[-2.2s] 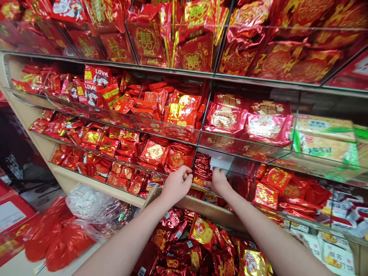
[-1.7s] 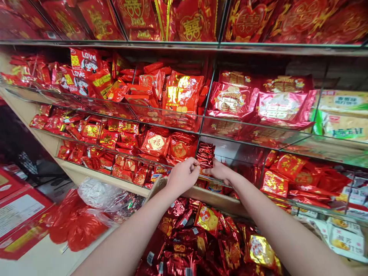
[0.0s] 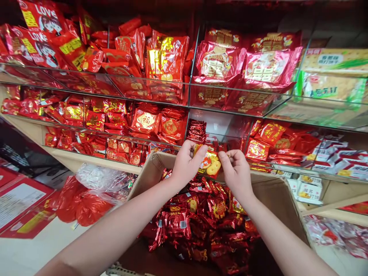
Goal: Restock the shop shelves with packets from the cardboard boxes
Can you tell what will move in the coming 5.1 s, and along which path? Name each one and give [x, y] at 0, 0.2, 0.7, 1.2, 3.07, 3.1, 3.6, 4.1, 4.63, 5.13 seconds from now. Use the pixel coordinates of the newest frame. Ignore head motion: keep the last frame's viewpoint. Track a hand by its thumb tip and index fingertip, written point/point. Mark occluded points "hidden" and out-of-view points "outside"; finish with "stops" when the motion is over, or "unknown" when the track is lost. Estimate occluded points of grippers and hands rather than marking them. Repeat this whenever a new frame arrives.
red and yellow biscuit packet: [209, 163] [213, 166] [210, 165] [214, 129] [212, 129] [212, 129] [217, 133] [216, 132] [213, 137] [218, 142]
left hand: [206, 147]/[198, 152] [202, 146]/[200, 157] [199, 143]/[198, 152] [194, 143]/[191, 148] [195, 142]/[192, 147] stops
right hand: [222, 153]/[224, 158] [230, 152]/[228, 159] [216, 165]/[218, 155] [216, 134]/[218, 128] [214, 130]/[217, 129] [214, 131]/[217, 129] [221, 139]/[223, 133] [219, 136]/[221, 127] [213, 139]/[216, 136] [217, 140]/[217, 137]

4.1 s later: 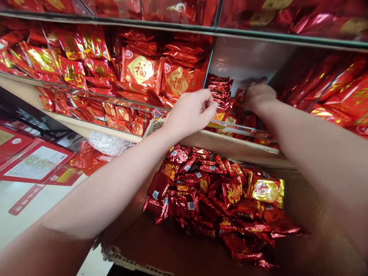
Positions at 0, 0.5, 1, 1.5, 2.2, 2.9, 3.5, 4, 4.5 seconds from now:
red and yellow biscuit packet: [240, 97] [234, 105] [243, 109] stops
red and gold snack packet: hidden hidden hidden hidden [231, 136] [218, 107] [214, 112] hidden hidden
left hand: [214, 105]/[211, 112] [213, 105]/[209, 113] [212, 105]/[209, 113] [214, 108]/[211, 115] [231, 100]/[227, 114] [219, 98]/[215, 105] [209, 107]/[217, 98] [223, 124]/[218, 109] [230, 127]/[223, 111]
right hand: [244, 103]/[251, 88] [234, 107]/[239, 103] [243, 108]/[244, 103] unknown

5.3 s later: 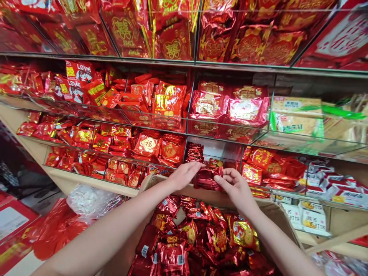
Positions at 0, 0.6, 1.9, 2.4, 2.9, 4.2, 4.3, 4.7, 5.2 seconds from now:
red and gold snack packet: [207, 178] [198, 171] [197, 169] [210, 153] [198, 145] stops
left hand: [199, 163]/[205, 168] [190, 156]/[186, 167] [192, 159]/[194, 160] [194, 165]/[195, 162] [199, 175]/[198, 177] stops
right hand: [217, 178]/[219, 176] [211, 163]/[212, 171] [202, 168]/[202, 166] [211, 153]/[217, 153] [198, 139]/[199, 139] [202, 140]/[203, 143] [202, 140]/[204, 143] [200, 140]/[203, 144] [199, 142]/[202, 145]

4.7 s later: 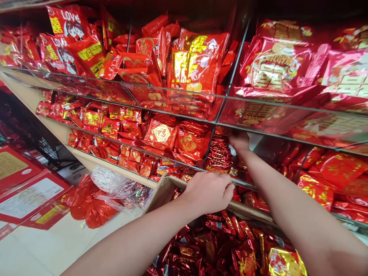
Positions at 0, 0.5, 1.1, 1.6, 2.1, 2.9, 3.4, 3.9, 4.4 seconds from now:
red and gold snack packet: hidden hidden [210, 214] [219, 233] [256, 209] [257, 216] [252, 166] [232, 144] [222, 132]
left hand: [232, 185]/[226, 189] [231, 183]/[224, 185] [236, 187]/[227, 187] [240, 187]/[234, 189] [241, 181]/[237, 188] [235, 176]/[237, 179] [219, 163]/[219, 163] [218, 174]/[216, 174] [221, 175]/[218, 178]
right hand: [226, 129]/[228, 133] [225, 131]/[228, 135] [218, 235]/[215, 227] [230, 238]/[223, 230] [275, 199]/[270, 214] [287, 206]/[271, 213] [262, 165]/[260, 161] unknown

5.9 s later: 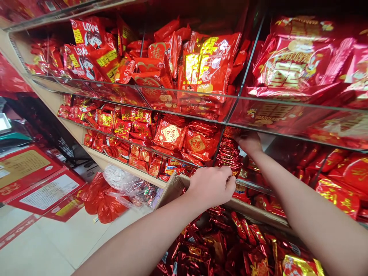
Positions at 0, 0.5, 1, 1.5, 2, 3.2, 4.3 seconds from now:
red and gold snack packet: hidden hidden [213, 214] [250, 222] [281, 227] [286, 214] [230, 134]
left hand: [233, 178]/[228, 182] [232, 177]/[226, 177] [233, 180]/[225, 180] [248, 185]/[243, 190] [254, 184]/[241, 200] [271, 214]/[257, 169] [230, 182]/[231, 182]
right hand: [233, 135]/[236, 136] [246, 181]/[238, 173] [224, 214]/[216, 208] [258, 217]/[245, 209] [298, 206]/[288, 221] [296, 221]/[293, 191] [231, 134]/[238, 133]

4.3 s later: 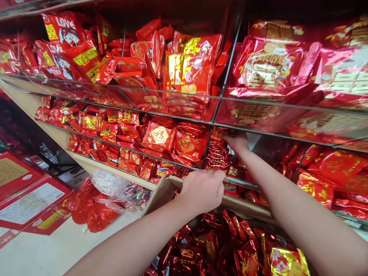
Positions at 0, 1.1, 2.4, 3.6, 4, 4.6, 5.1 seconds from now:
red and gold snack packet: hidden [194, 220] [259, 182] [244, 173] [229, 155] [216, 139] [226, 137]
left hand: [219, 182]/[220, 182] [217, 186]/[217, 183] [261, 176]/[243, 169] [229, 152]/[227, 162] [247, 178]/[247, 181] [245, 181]/[246, 184] [245, 179]/[244, 183]
right hand: [221, 135]/[227, 133] [200, 216]/[200, 211] [274, 161]/[263, 173] [264, 163]/[256, 170] unknown

